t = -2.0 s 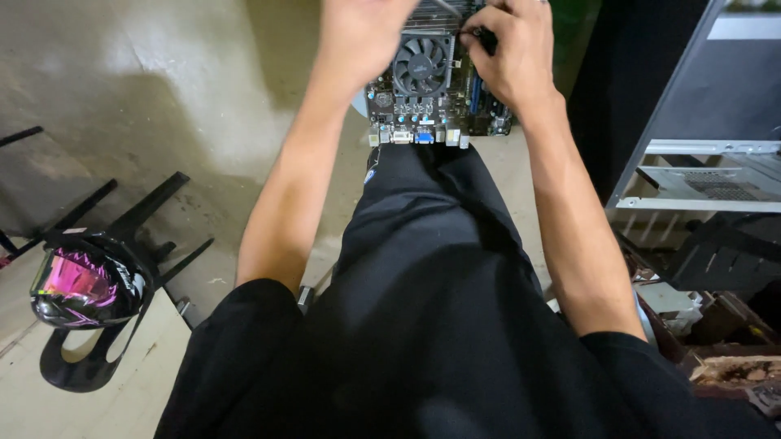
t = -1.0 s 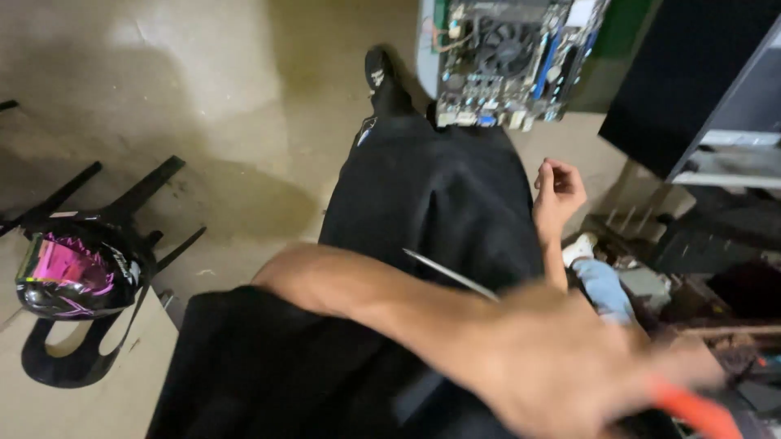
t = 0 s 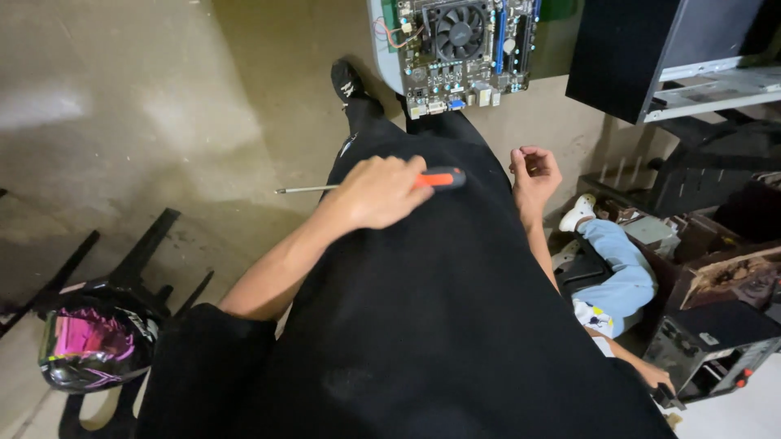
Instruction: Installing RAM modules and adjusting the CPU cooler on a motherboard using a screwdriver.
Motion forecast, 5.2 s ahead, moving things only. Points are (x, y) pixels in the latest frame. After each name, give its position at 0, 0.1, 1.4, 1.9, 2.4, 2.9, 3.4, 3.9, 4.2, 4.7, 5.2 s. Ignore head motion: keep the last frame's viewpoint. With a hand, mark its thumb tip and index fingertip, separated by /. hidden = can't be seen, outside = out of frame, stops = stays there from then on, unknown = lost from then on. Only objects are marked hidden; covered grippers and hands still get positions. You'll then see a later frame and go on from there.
orange and black screwdriver: (376, 184) (377, 173) hidden hidden (642, 1) (572, 102) (560, 80) (555, 74) stops
left hand: (428, 186)/(411, 181) (414, 169)/(407, 168) unknown
right hand: (518, 148)/(521, 152) (518, 149)/(521, 153) (544, 119)/(547, 118) (558, 110)/(555, 111) (612, 63)/(610, 41) (615, 122)/(609, 103) (591, 88)/(581, 81) stops

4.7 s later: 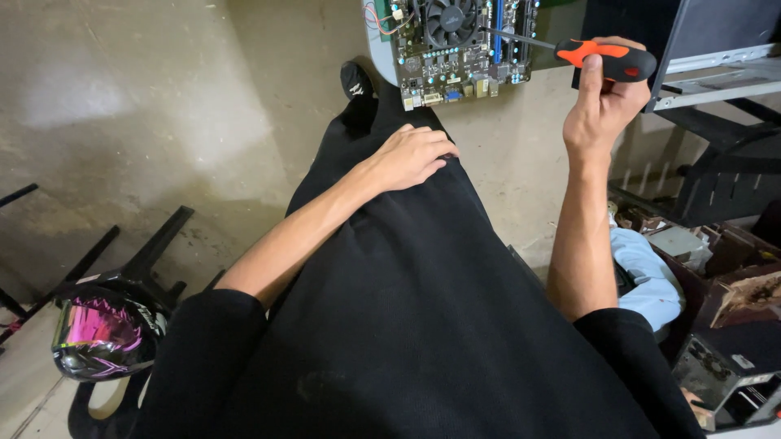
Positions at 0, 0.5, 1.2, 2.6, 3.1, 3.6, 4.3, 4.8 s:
orange and black screwdriver: (566, 49) (567, 48) (541, 62) (545, 44) (527, 43) (522, 59) (526, 34) (524, 38)
left hand: (443, 163)/(456, 157) (442, 163)/(454, 156) (461, 110)/(471, 85) (515, 42)/(512, 39) (514, 34)/(529, 44) (536, 83)/(540, 71) (526, 74)/(540, 24) (523, 65)/(551, 31)
right hand: (599, 57)/(589, 54) (602, 55)/(593, 51) (557, 76)/(568, 56) (553, 46)/(565, 41) (537, 48)/(572, 43) (529, 80)/(548, 47) (540, 44)/(558, 25) (561, 57)/(552, 24)

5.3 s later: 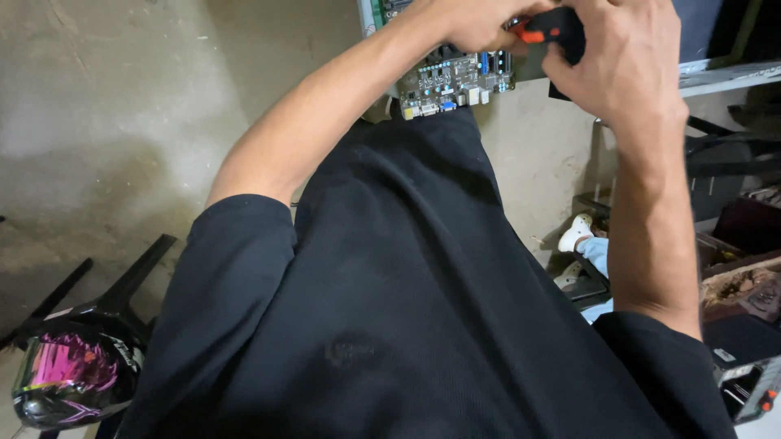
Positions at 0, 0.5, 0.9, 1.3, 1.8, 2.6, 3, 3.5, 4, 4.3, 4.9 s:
orange and black screwdriver: (525, 29) (534, 33) (532, 42) (526, 36) (528, 42) (526, 33) (534, 23) (541, 24) (534, 32) (537, 36) (522, 23)
left hand: (521, 52)/(539, 28) (522, 77)/(537, 31) (520, 80)/(527, 36) (518, 72)/(530, 52) (518, 69)/(519, 52) (512, 51)/(516, 43) (520, 52)/(522, 25) (525, 55)/(532, 14) (525, 54)/(523, 20) (534, 66)/(560, 29) (524, 57)/(521, 35)
right hand: (550, 41)/outside (536, 42)/(579, 1) (536, 71)/(548, 29) (539, 65)/(572, 16) (539, 79)/(550, 17) (526, 34)/(572, 21) (517, 48)/(570, 1) (522, 34)/(583, 5) (532, 28)/(586, 36) (562, 58)/(565, 18) (560, 56)/(566, 28)

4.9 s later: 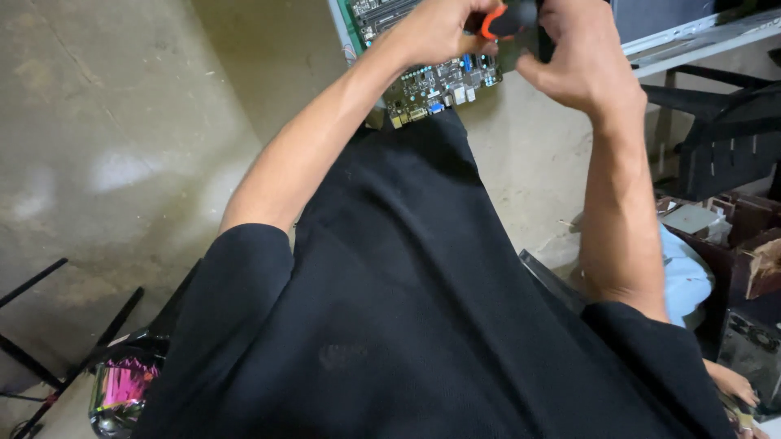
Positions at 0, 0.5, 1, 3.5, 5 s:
orange and black screwdriver: (488, 23) (467, 28) (460, 19) (287, 122) (519, 51)
left hand: (497, 56)/(489, 36) (498, 29)/(468, 17) (493, 20)/(451, 13) (298, 102)/(284, 120) (315, 211)/(317, 211)
right hand: (529, 51)/(529, 23) (456, 59)/(467, 51) (462, 57)/(473, 64) unknown

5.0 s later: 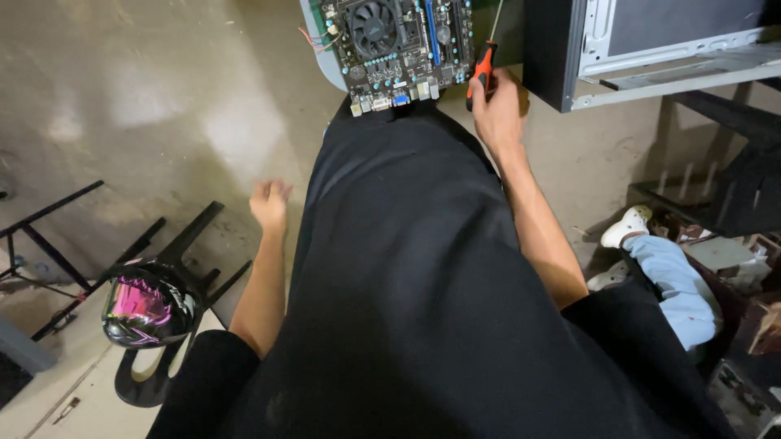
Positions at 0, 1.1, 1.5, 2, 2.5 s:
orange and black screwdriver: (488, 51) (500, 54) (494, 55) (460, 67) (460, 67)
left hand: (280, 184)/(284, 183) (312, 204)/(315, 202) (312, 205)/(315, 199) (300, 216)/(309, 215) (305, 176)/(308, 175)
right hand: (476, 80)/(482, 87) (474, 84)/(515, 51) (471, 92)/(514, 61) (451, 151)/(480, 132) (439, 159)/(444, 147)

